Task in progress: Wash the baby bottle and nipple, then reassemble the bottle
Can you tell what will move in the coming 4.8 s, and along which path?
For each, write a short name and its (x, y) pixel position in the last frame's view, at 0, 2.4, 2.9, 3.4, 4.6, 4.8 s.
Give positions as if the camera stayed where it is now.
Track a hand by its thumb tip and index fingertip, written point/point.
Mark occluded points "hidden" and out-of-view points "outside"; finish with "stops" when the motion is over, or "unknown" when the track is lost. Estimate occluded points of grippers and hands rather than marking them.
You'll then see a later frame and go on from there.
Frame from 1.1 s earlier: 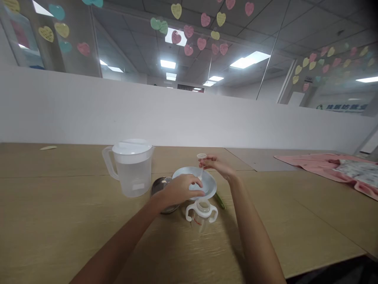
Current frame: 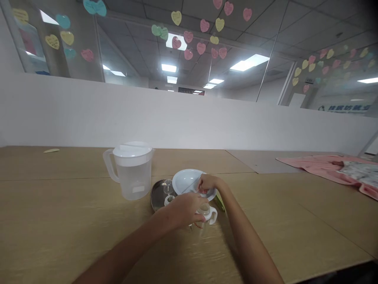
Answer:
bottle nipple with white collar: (169, 200) (178, 176) (176, 176) hidden (197, 166) (217, 158)
thin bottle straw with round disc: (197, 187) (204, 203) (204, 203) (204, 203) (204, 203) hidden
left hand: (205, 221)/(208, 211) (174, 172)/(166, 179) (173, 172)/(165, 179) unknown

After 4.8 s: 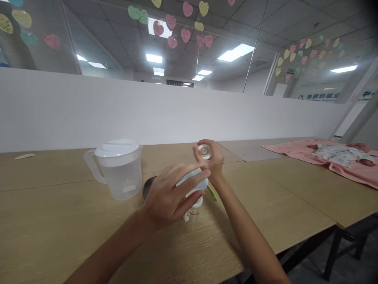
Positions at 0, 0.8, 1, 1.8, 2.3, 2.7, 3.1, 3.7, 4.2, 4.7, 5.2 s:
clear baby bottle with white handles: (194, 211) (190, 207) (191, 207) (186, 208) (186, 207) (188, 206) (188, 207) (187, 207) (187, 207) (187, 207) (191, 207)
bottle nipple with white collar: (204, 151) (194, 193) (193, 194) (188, 195) (188, 194) (191, 194) (191, 195) (190, 194) (192, 195) (193, 195) (196, 195)
left hand: (197, 192)/(205, 180) (194, 210)/(190, 190) (194, 211)/(189, 190) (185, 209)/(184, 195) (194, 208)/(186, 192) (195, 207)/(188, 191) (194, 208)/(186, 194) (193, 207)/(185, 197) (194, 206)/(187, 191) (196, 209)/(191, 192) (195, 207)/(192, 192)
right hand: (195, 151)/(197, 151) (192, 186)/(193, 189) (195, 188)/(193, 191) (195, 194)/(187, 185) (204, 196)/(200, 192) (202, 192)/(198, 188) (207, 188)/(201, 185) (196, 192)/(187, 190) (192, 200)/(189, 191) (192, 198)/(188, 190) (200, 195)/(192, 190)

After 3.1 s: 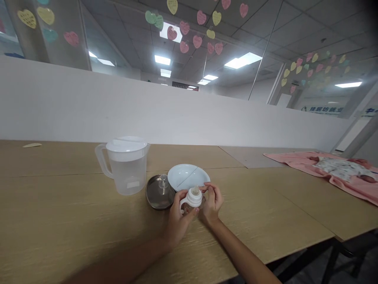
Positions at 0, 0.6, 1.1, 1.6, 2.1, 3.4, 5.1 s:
clear dome bottle cap: (162, 185) (162, 185) (162, 185) (162, 185) (162, 185) (162, 185) (195, 188)
left hand: (198, 208)/(189, 193) (197, 207)/(188, 197) (198, 206)/(191, 191) (199, 208)/(194, 192) (198, 206)/(196, 192) (199, 209)/(192, 193) (199, 195)/(203, 179)
right hand: (211, 189)/(205, 186) (200, 192)/(190, 189) (196, 200)/(193, 191) (196, 198)/(192, 190) (204, 195)/(195, 190) (198, 197)/(197, 193) unknown

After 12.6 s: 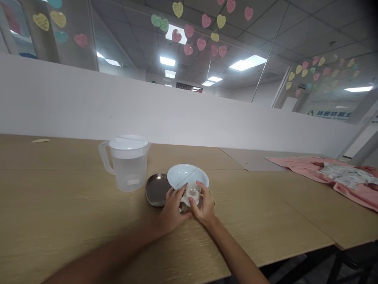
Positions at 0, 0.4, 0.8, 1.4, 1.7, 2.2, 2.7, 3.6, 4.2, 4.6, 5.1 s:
clear baby bottle with white handles: (188, 204) (187, 207) (188, 208) (191, 208) (192, 211) (191, 211) (192, 209) (191, 209) stops
clear dome bottle cap: (194, 190) (197, 194) (203, 199) (206, 185) (201, 187) (198, 187) (196, 188) hidden hidden hidden hidden
left hand: (193, 212)/(191, 185) (196, 217)/(192, 190) (196, 218)/(195, 193) (196, 220)/(192, 193) (198, 224)/(192, 193) (199, 224)/(193, 193) (197, 220)/(193, 192) (196, 220)/(193, 191) (198, 220)/(193, 193) (196, 220)/(193, 192) (195, 219)/(193, 190)
right hand: (191, 199)/(197, 184) (196, 199)/(200, 185) (197, 208)/(204, 191) (203, 188)/(208, 177) (203, 192)/(198, 185) (199, 191)/(194, 187) (198, 189)/(193, 187) (197, 190)/(192, 194) (196, 201)/(194, 197) (192, 202)/(194, 197) (197, 202)/(191, 193)

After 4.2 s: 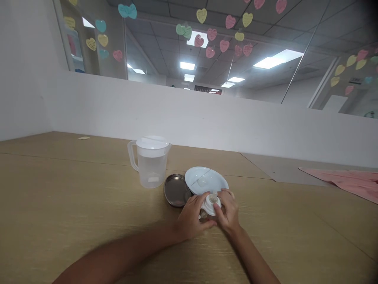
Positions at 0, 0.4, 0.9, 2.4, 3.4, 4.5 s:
bottle nipple with white collar: (213, 203) (214, 202) (213, 203) (219, 197) (232, 171) (218, 182)
right hand: (215, 204)/(212, 199) (210, 205)/(212, 200) (216, 205)/(210, 195) (215, 204)/(220, 191) (227, 170)/(235, 169) (217, 178)/(220, 178)

